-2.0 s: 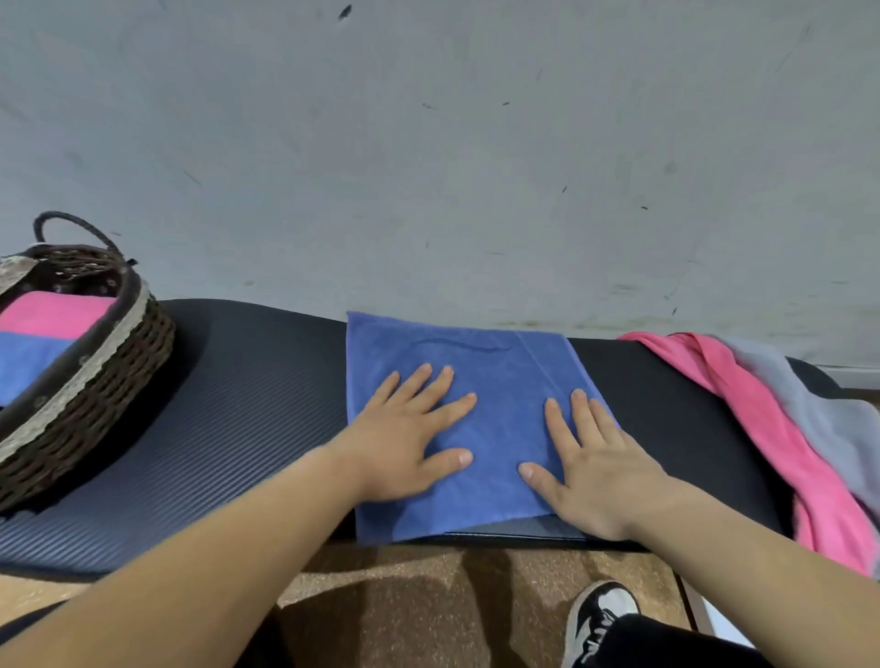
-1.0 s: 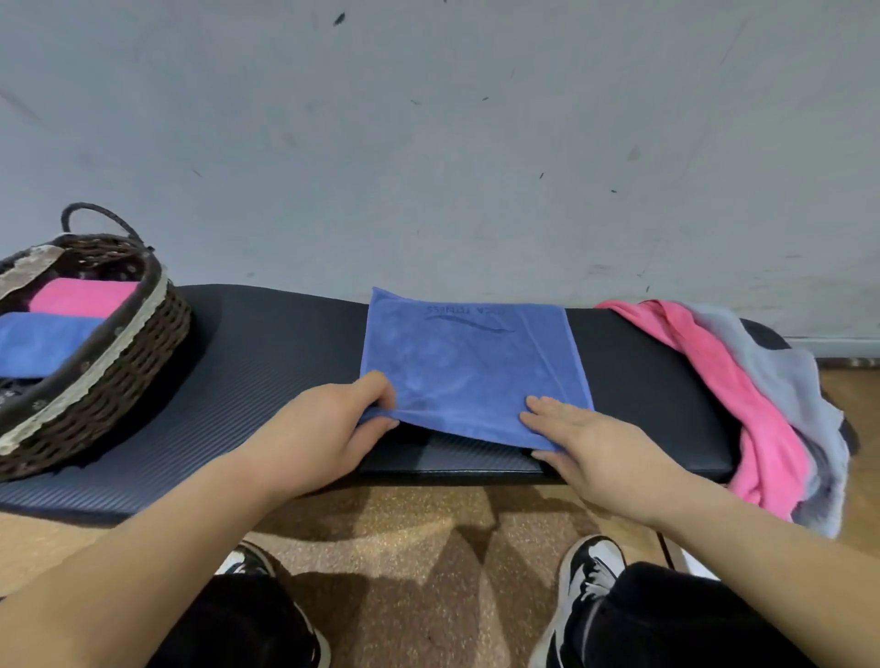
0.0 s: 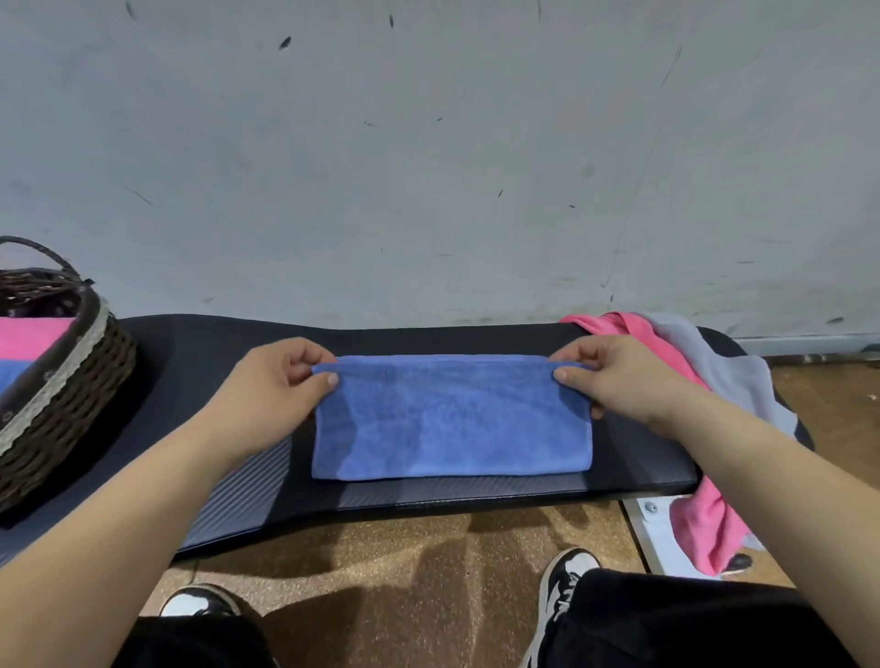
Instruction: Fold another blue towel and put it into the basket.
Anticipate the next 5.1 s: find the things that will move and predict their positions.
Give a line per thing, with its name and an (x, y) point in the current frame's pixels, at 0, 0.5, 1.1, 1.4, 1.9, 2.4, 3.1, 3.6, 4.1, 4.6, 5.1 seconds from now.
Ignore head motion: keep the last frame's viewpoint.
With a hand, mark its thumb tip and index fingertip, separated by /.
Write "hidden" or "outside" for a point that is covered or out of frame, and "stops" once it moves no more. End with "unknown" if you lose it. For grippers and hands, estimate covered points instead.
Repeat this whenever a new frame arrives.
blue towel: (452, 416) (447, 394) (429, 392) (399, 394) (430, 389) (470, 405) (460, 394) (450, 396) (412, 382) (436, 384) (443, 390)
left hand: (329, 375)/(336, 374) (344, 366)/(343, 358) (355, 373)/(333, 373) (316, 350)/(302, 352) (406, 338)/(392, 335) (465, 367)/(468, 350) (460, 428)/(449, 372) (422, 401)/(386, 416) (388, 377)/(380, 334) (440, 396)/(433, 398) (459, 412)/(458, 370)
right hand: (559, 372)/(552, 372) (532, 358)/(535, 362) (455, 424)/(468, 366) (424, 436)/(439, 377) (468, 369)/(483, 391) (478, 379)/(493, 396) (484, 382)/(495, 344) (476, 442)/(471, 351) (438, 442)/(447, 359) (447, 436)/(449, 359) (483, 367)/(456, 343)

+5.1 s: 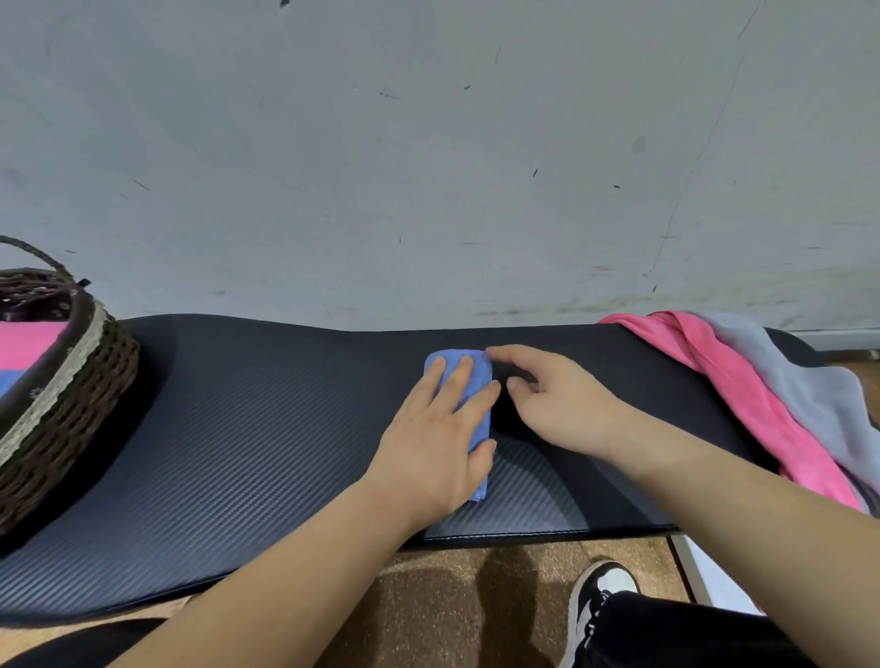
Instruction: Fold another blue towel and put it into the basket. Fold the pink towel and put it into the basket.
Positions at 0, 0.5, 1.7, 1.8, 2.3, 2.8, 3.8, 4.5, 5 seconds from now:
blue towel: (474, 420) (462, 427) outside outside outside outside outside stops
pink towel: (756, 399) (756, 399) (756, 399) (756, 399) (756, 399) (756, 399) (756, 399) (756, 399) (814, 473)
left hand: (490, 435)/(488, 383) (481, 438)/(429, 426) outside outside outside outside (216, 424)/(234, 416) (667, 440)/(671, 380) (669, 453)/(678, 393)
right hand: (517, 382)/(485, 352) (478, 403)/(484, 372) (3, 410)/(7, 347) outside outside outside (238, 367)/(251, 336) (767, 363)/(763, 355) (772, 382)/(760, 373)

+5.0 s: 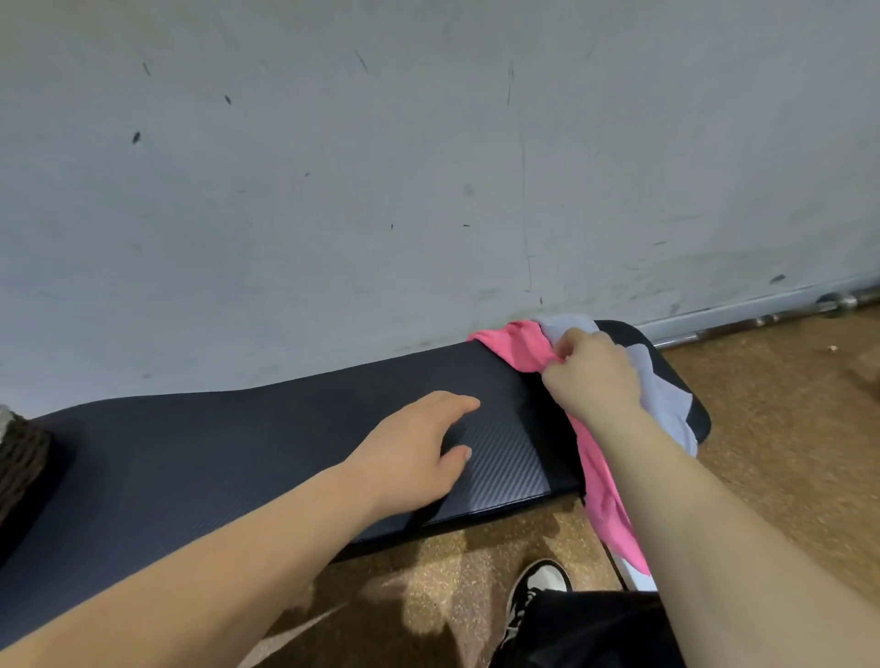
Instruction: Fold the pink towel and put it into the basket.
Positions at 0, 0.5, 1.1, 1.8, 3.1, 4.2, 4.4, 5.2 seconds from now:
pink towel: (584, 434) (411, 475) (294, 459) (243, 503) (227, 500) (224, 444) (252, 433) (391, 444)
left hand: (469, 440)/(478, 390) (363, 429)/(389, 385) (247, 412)/(258, 410) (114, 472)/(119, 488) (248, 504)/(225, 439) (383, 412)/(395, 378) (404, 405)/(422, 361) (450, 334)/(457, 321)
right hand: (561, 367)/(556, 361) (389, 405)/(385, 411) (277, 411)/(296, 415) (295, 371)/(309, 381) (265, 480)/(303, 415) (436, 408)/(446, 409) (425, 398)/(428, 396) (510, 420)/(516, 429)

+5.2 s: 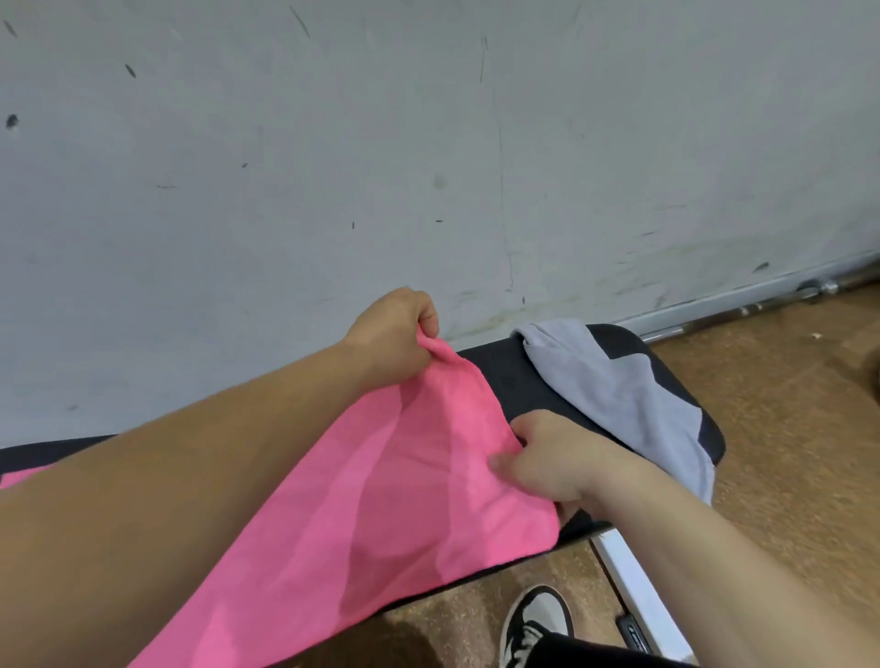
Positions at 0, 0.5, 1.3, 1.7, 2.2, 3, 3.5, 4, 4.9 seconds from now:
pink towel: (351, 510) (342, 525) (408, 503) (244, 541) (244, 502) (215, 559) (207, 537) (214, 535) (248, 515)
left hand: (423, 352)/(430, 337) (461, 413)/(454, 374) (494, 319)/(484, 337) (260, 366)/(255, 389) (152, 457)/(123, 480) (73, 533)/(56, 527) (52, 627)/(24, 619) (37, 635)/(28, 583) (195, 535)/(193, 471)
right hand: (498, 457)/(505, 467) (507, 468)/(531, 474) (504, 410)/(543, 426) (270, 481)/(299, 486) (101, 558)/(133, 573) (126, 549)/(110, 555) (196, 590)/(212, 487) (235, 549)/(266, 457) (298, 529)/(334, 445)

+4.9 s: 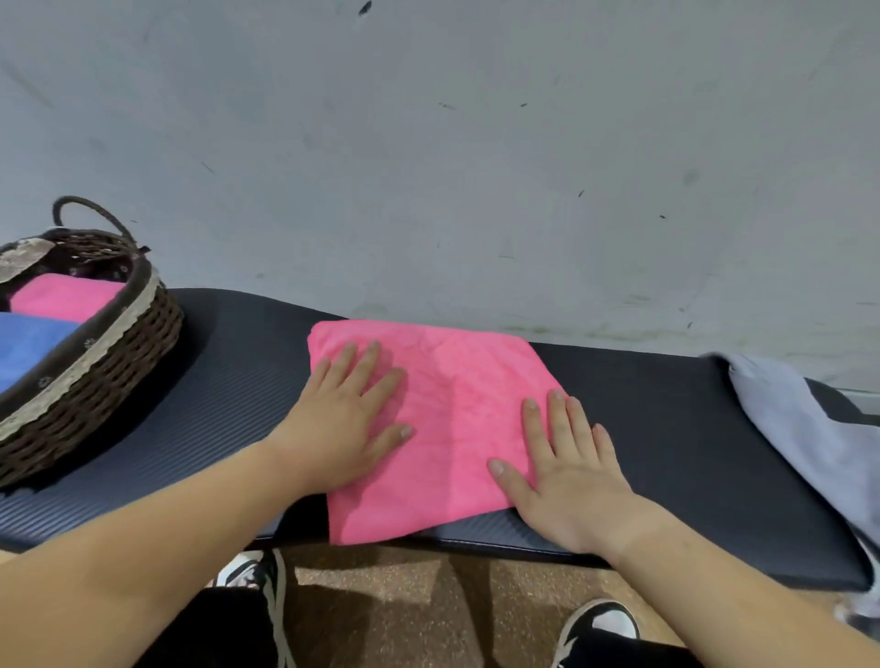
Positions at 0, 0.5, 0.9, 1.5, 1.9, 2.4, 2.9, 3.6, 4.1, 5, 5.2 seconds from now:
pink towel: (447, 427) (465, 445) (457, 429) (465, 467) (469, 454) (468, 440) (459, 447) (456, 436) (506, 459) (511, 442) (506, 438)
left hand: (410, 426)/(398, 370) (370, 566)/(372, 513) (335, 497)/(341, 491) (283, 515)/(315, 526) (327, 402)/(339, 404) (359, 389)/(368, 369) (372, 409)/(361, 405) (391, 345)/(378, 353) (540, 399)/(529, 383) (517, 480)/(512, 403) (493, 434)/(476, 389)
right hand: (496, 458)/(531, 397) (497, 534)/(563, 453) (497, 560)/(482, 470) (618, 549)/(622, 572) (590, 412)/(600, 436) (576, 397)/(576, 400) (495, 459)/(508, 391) (508, 420)/(516, 398) (552, 386)/(545, 432) (524, 430)/(529, 371) (521, 448)/(530, 380)

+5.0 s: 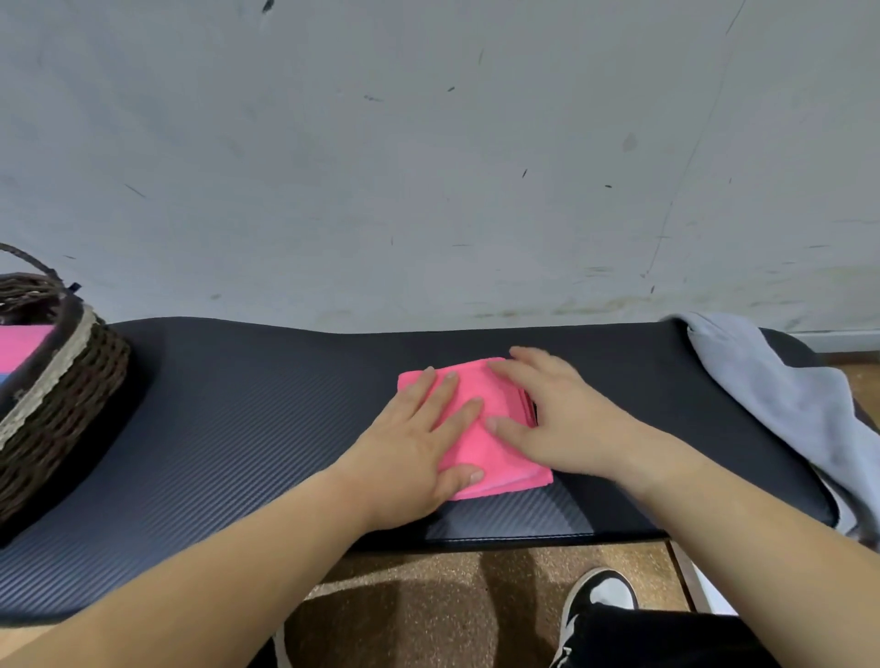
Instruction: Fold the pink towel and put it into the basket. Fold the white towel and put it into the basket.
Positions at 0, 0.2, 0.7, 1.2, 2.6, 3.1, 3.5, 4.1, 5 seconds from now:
pink towel: (477, 434) (473, 430) (454, 429) (486, 428) (242, 426) outside outside outside hidden
left hand: (482, 472)/(476, 394) (456, 429)/(439, 385) (417, 405)/(401, 392) (489, 424)/(489, 400) (187, 494)/(177, 418) outside outside (16, 361)/(29, 337) (607, 443)/(629, 414)
right hand: (489, 420)/(490, 360) (488, 438)/(492, 368) (477, 476)/(491, 373) (482, 467)/(487, 406) (296, 452)/(303, 399) outside outside/(12, 302) outside/(36, 329) (725, 402)/(740, 400)

